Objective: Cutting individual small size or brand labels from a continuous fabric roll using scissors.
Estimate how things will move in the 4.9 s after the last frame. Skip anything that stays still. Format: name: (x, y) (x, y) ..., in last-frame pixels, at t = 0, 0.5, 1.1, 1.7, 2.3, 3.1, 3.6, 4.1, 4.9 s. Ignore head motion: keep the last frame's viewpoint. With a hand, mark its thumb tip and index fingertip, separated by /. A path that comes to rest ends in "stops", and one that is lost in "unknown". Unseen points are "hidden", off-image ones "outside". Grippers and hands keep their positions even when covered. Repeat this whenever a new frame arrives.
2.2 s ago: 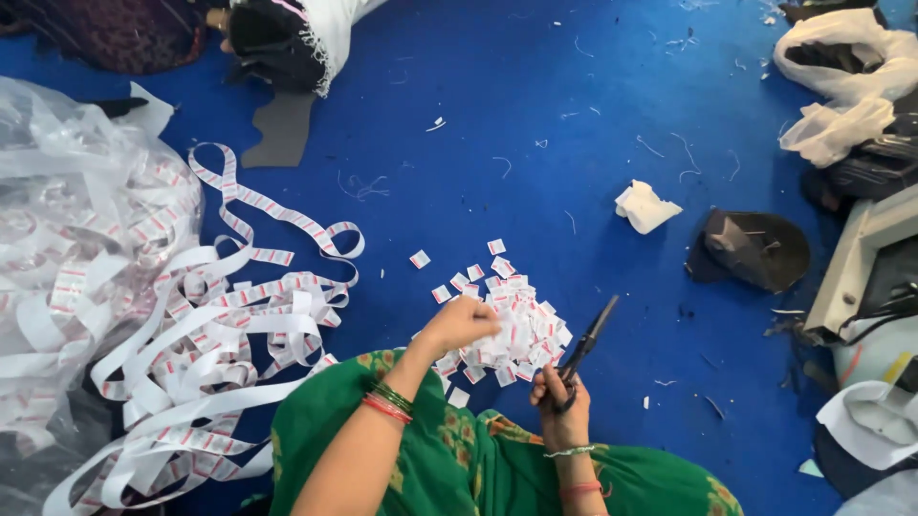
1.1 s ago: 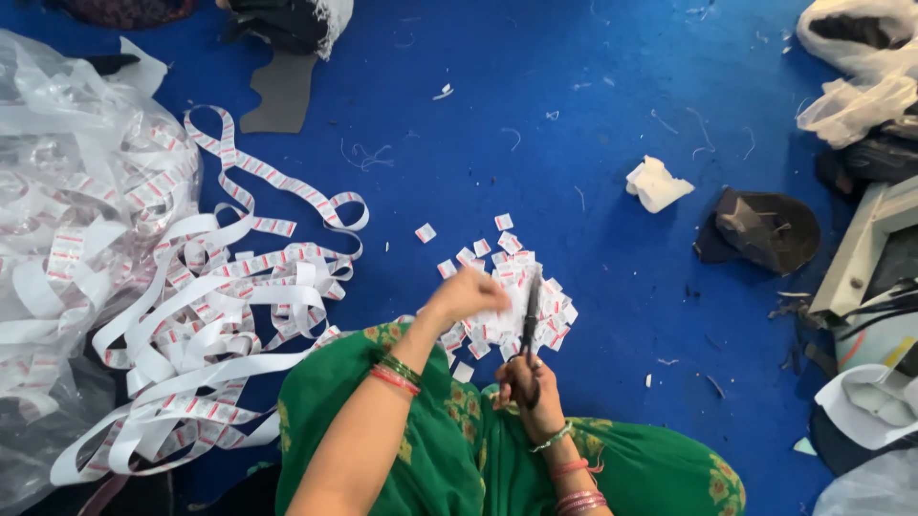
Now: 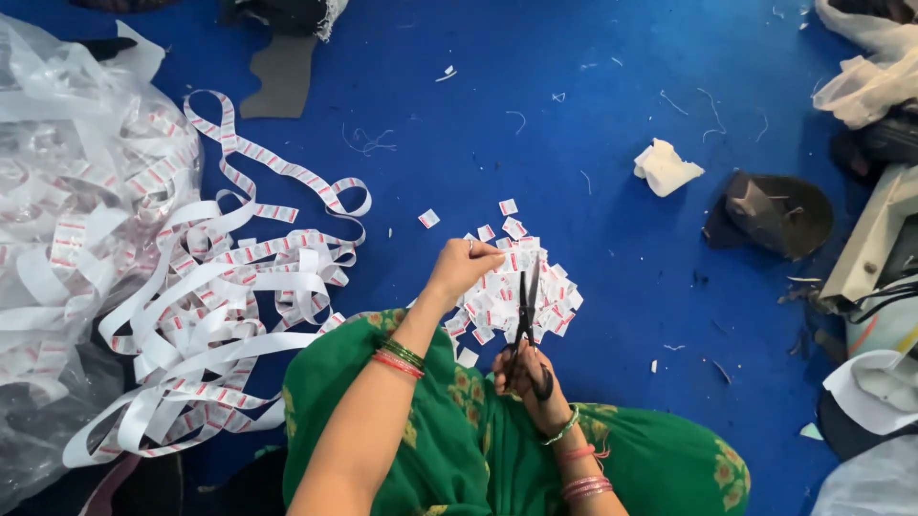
black scissors: (525, 327) (515, 323) (575, 321) (525, 323) (519, 330) (514, 328) (569, 328) (518, 328) (599, 328)
white label ribbon with red print: (273, 341) (275, 337) (282, 334) (286, 329) (282, 331) (295, 326) (301, 324) (303, 324) (303, 334)
left hand: (503, 259)/(502, 259) (505, 270)/(505, 268) (526, 333)/(525, 329) (504, 261)/(504, 259) (507, 277)/(507, 272) (502, 269)/(502, 267) (522, 333)/(522, 334) (503, 269)/(502, 269) (525, 329)/(525, 329)
right hand: (532, 345)/(508, 358) (508, 353)/(501, 360) (539, 344)/(543, 344) (533, 345)/(507, 355) (509, 354)/(507, 363) (513, 356)/(500, 367) (536, 347)/(540, 349) (528, 351)/(505, 362) (555, 343)/(557, 346)

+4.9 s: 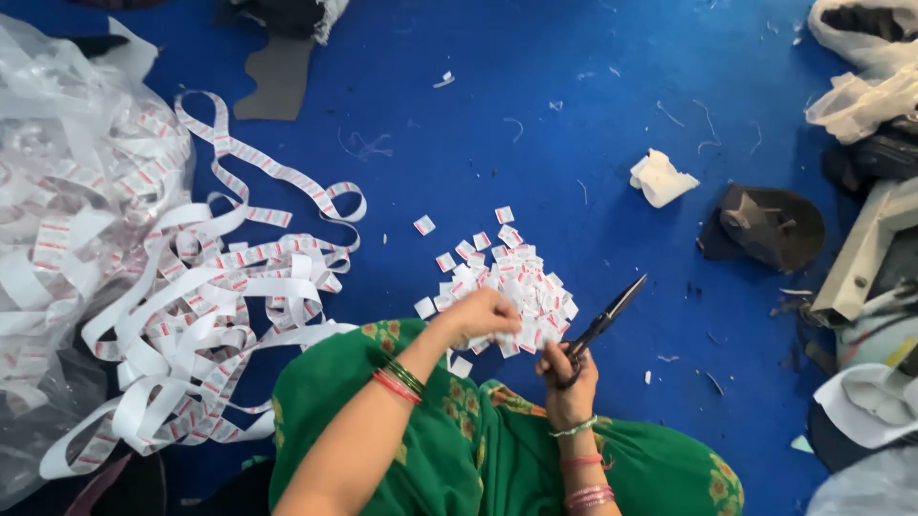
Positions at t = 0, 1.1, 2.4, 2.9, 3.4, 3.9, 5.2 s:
black scissors: (594, 333) (569, 333) (514, 344) (534, 338) (510, 339) (583, 330) (572, 340)
white label ribbon with red print: (294, 337) (295, 336) (289, 345) (288, 351) (287, 350) (291, 348) (297, 367)
left hand: (519, 333)/(520, 333) (517, 340)/(519, 340) (495, 291)/(498, 286) (498, 283)/(501, 279) (501, 282)/(500, 282) (509, 311)/(514, 305) (515, 306)/(520, 301)
right hand: (550, 347)/(551, 350) (535, 353)/(536, 356) (511, 364)/(504, 374) (546, 353)/(524, 365) (502, 370)/(499, 380) (558, 345)/(546, 351) (568, 359)/(547, 368)

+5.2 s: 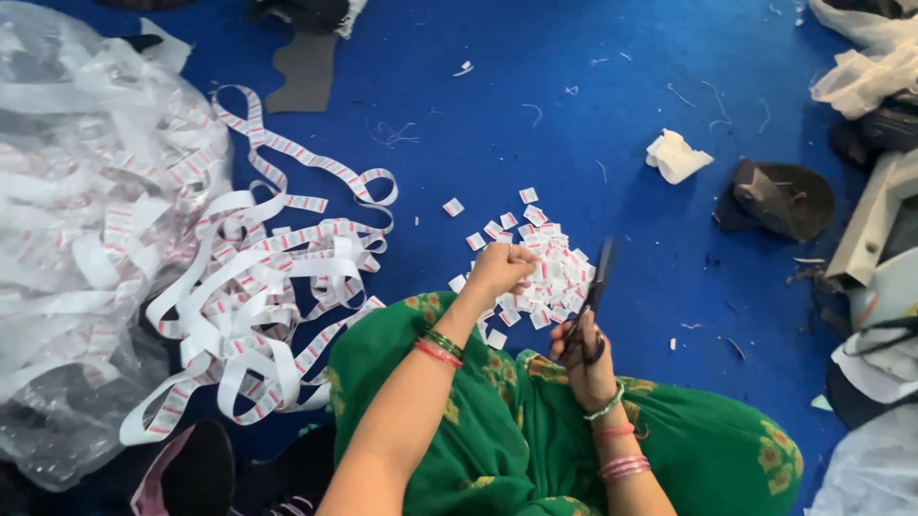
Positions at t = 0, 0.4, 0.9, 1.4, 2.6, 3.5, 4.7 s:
black scissors: (592, 301) (548, 317) (576, 312) (550, 310) (577, 306) (567, 305) (547, 312)
white label ribbon with red print: (333, 334) (334, 334) (341, 330) (349, 319) (346, 317) (358, 307) (355, 311)
left hand: (536, 272)/(540, 267) (540, 260)/(540, 256) (551, 295)/(552, 293) (535, 250)/(535, 250) (527, 271)/(531, 267) (541, 294)/(541, 295) (531, 273)/(529, 273)
right hand: (589, 318)/(569, 329) (550, 338)/(533, 350) (555, 332)/(552, 340) (563, 326)/(539, 341) (575, 321)/(558, 330) (551, 330)/(543, 338) (536, 335)/(532, 347)

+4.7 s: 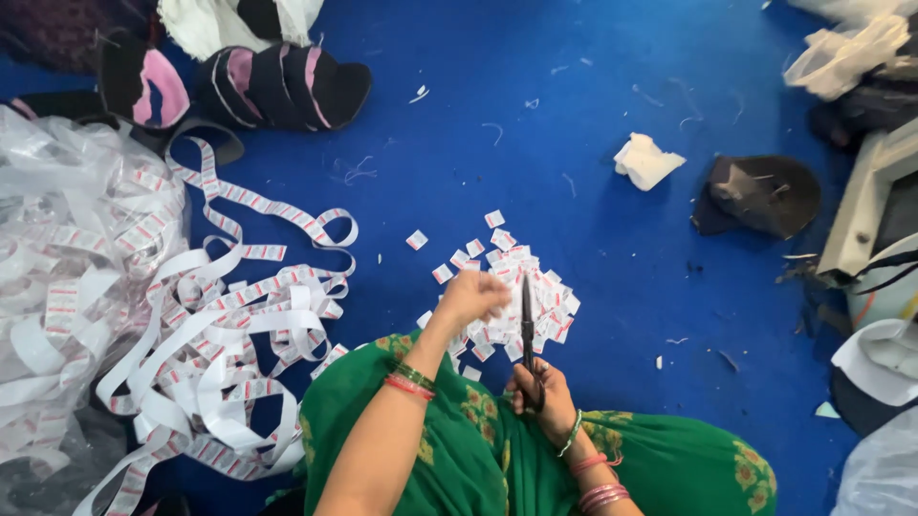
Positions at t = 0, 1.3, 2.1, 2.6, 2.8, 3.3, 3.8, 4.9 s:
black scissors: (528, 341) (647, 328) (573, 319) (589, 318) (601, 315) (623, 318) (604, 320) (602, 325)
white label ribbon with red print: (327, 360) (389, 254) (368, 293) (372, 296) (374, 299) (460, 311) (359, 292) (409, 267)
left hand: (509, 300)/(508, 299) (302, 223)/(301, 177) (542, 448)/(578, 431) (543, 260)/(554, 253) (549, 366)/(559, 318) (427, 307)/(445, 283) unknown
right hand: (518, 368)/(515, 380) (629, 356)/(621, 359) (549, 349)/(554, 351) (557, 350)/(562, 351) (571, 348)/(574, 345) (583, 347)/(589, 345) (568, 350)/(575, 349) (565, 357)/(574, 356)

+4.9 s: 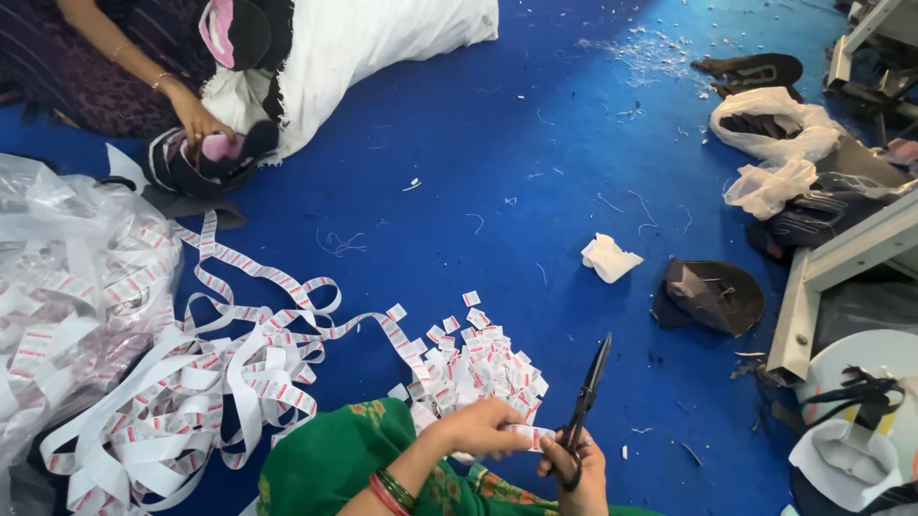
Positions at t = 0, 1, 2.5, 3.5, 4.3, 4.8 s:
black scissors: (582, 409) (523, 421) (495, 415) (493, 417) (546, 407) (490, 418)
left hand: (527, 435)/(527, 429) (488, 354)/(489, 354) (487, 362)/(483, 360) (480, 367)/(478, 365) stops
right hand: (546, 440)/(555, 439) (526, 436)/(505, 458) (488, 444)/(490, 454) (491, 447)/(485, 460) (546, 419)/(527, 433) (491, 450)/(485, 463)

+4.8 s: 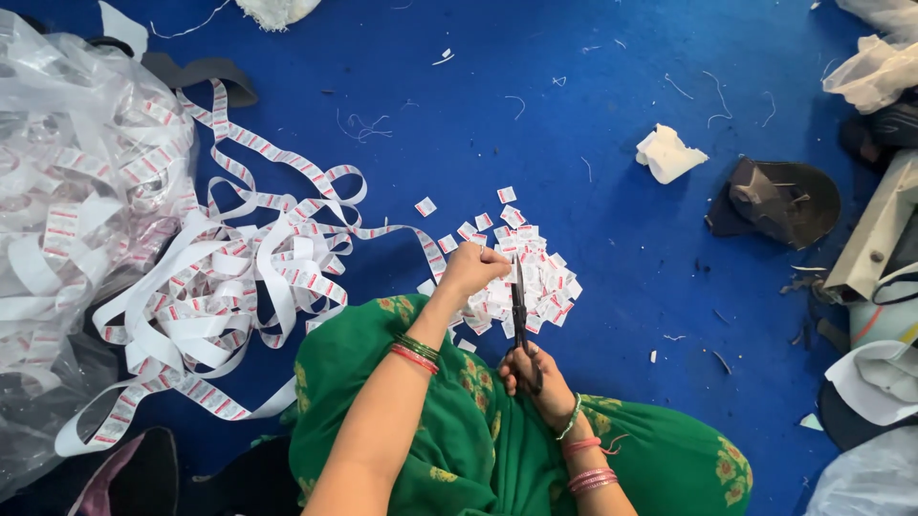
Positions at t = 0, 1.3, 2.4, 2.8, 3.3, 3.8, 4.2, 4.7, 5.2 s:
black scissors: (519, 320) (518, 324) (512, 325) (551, 323) (530, 331) (516, 333) (587, 328) (520, 331) (521, 332)
white label ribbon with red print: (422, 236) (424, 243) (418, 242) (423, 249) (418, 256) (415, 254) (418, 263) stops
left hand: (508, 269)/(507, 267) (509, 273)/(507, 269) (504, 275)/(501, 273) (522, 326)/(526, 319) (502, 270)/(501, 268) (502, 279)/(503, 277) (524, 336)/(524, 337) (505, 276)/(504, 274) (506, 276)/(507, 277)
right hand: (518, 350)/(511, 361) (514, 356)/(510, 367) (509, 356)/(503, 366) (533, 349)/(528, 355) (541, 347)/(515, 364) (511, 364)/(510, 371) (554, 343)/(555, 347) (525, 355)/(509, 368) (523, 358)/(508, 365)

